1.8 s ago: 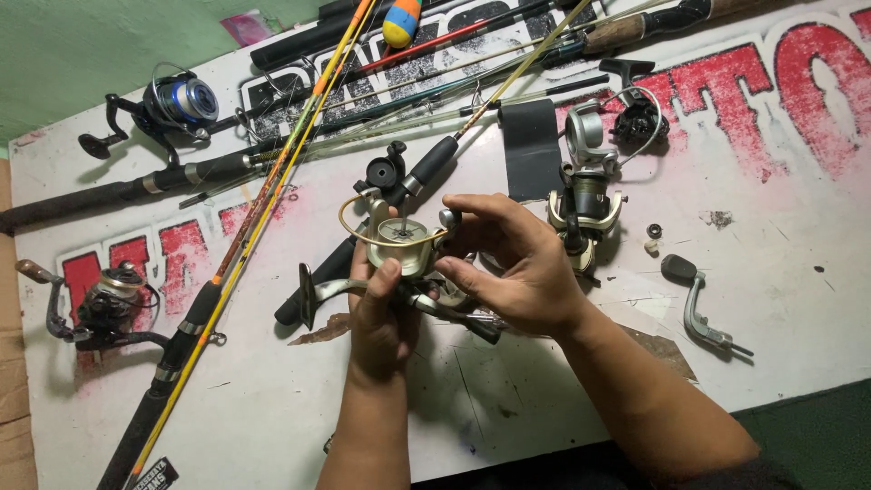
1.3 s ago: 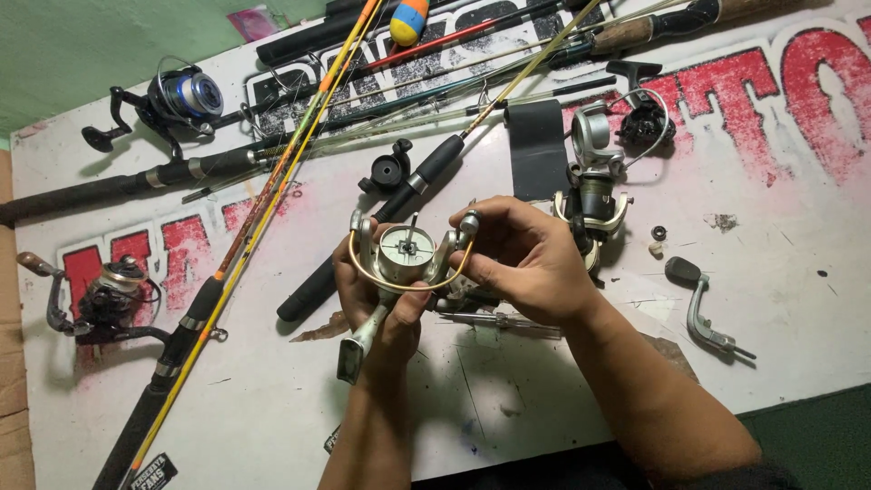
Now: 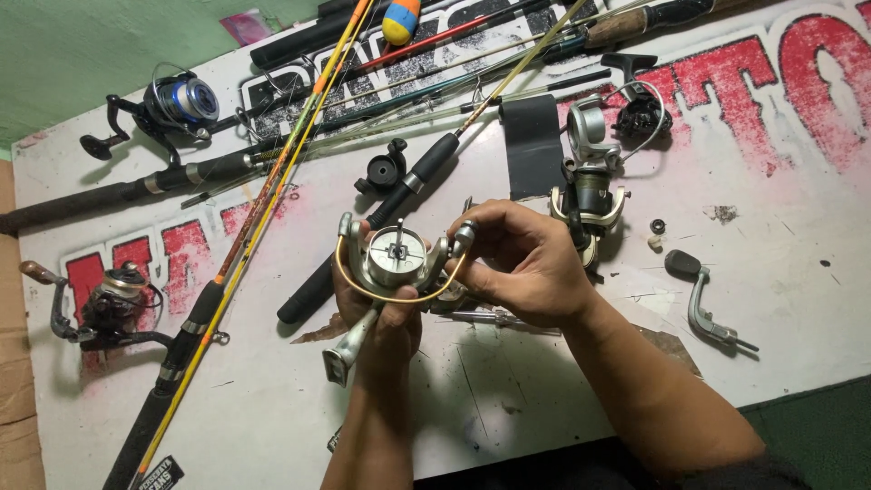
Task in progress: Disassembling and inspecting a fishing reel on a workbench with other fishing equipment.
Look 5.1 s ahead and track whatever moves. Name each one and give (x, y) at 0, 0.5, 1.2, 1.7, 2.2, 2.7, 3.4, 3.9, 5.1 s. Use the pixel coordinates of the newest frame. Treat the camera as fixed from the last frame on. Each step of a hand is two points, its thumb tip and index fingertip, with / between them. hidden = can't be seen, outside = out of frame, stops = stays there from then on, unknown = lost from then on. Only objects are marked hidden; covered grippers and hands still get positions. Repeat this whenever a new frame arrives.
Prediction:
left hand: (419, 290)/(357, 227) (399, 274)/(371, 220) (415, 274)/(366, 222) (388, 260)/(387, 212) (386, 250)/(425, 209) (391, 261)/(381, 207) (426, 287)/(357, 234) (426, 293)/(364, 252) (425, 287)/(369, 252)
right hand: (452, 269)/(453, 231) (450, 263)/(455, 188) (459, 243)/(456, 184) (455, 251)/(453, 195) (442, 264)/(443, 202) (450, 257)/(452, 196) (456, 252)/(459, 213) (449, 268)/(453, 228) (453, 273)/(449, 235)

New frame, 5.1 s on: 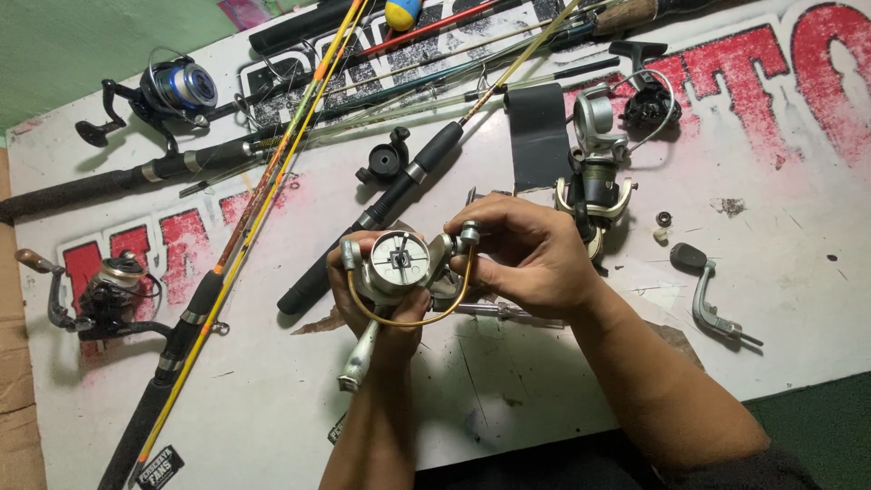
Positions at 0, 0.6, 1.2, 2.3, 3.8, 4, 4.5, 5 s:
silver spinning reel with gold bail wire: (399, 269) (400, 272) (400, 271) (397, 270) (413, 254) stops
left hand: (426, 281)/(368, 245) (430, 284)/(370, 247) (433, 283)/(368, 246) (427, 294)/(368, 246) (394, 247)/(420, 205) stops
right hand: (456, 268)/(452, 228) (455, 268)/(451, 226) (452, 262)/(451, 214) (454, 266)/(450, 228) (455, 257)/(453, 243) (457, 255)/(454, 225) (456, 249)/(453, 239) (456, 246)/(449, 213)

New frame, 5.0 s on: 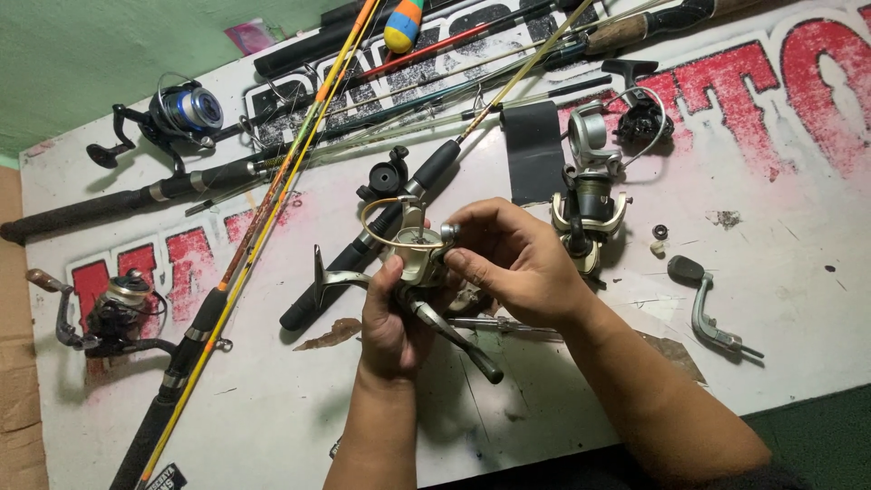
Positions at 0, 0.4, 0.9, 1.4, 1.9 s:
silver spinning reel with gold bail wire: (415, 264) (420, 260) (417, 262) (421, 272) (403, 296)
left hand: (400, 259)/(422, 219) (397, 254)/(432, 226) (400, 253)/(431, 221) (403, 265)/(427, 244) (401, 309)/(384, 260)
right hand: (454, 257)/(447, 225) (455, 254)/(446, 217) (456, 254)/(450, 218) (468, 253)/(458, 223) (456, 294)/(451, 251)

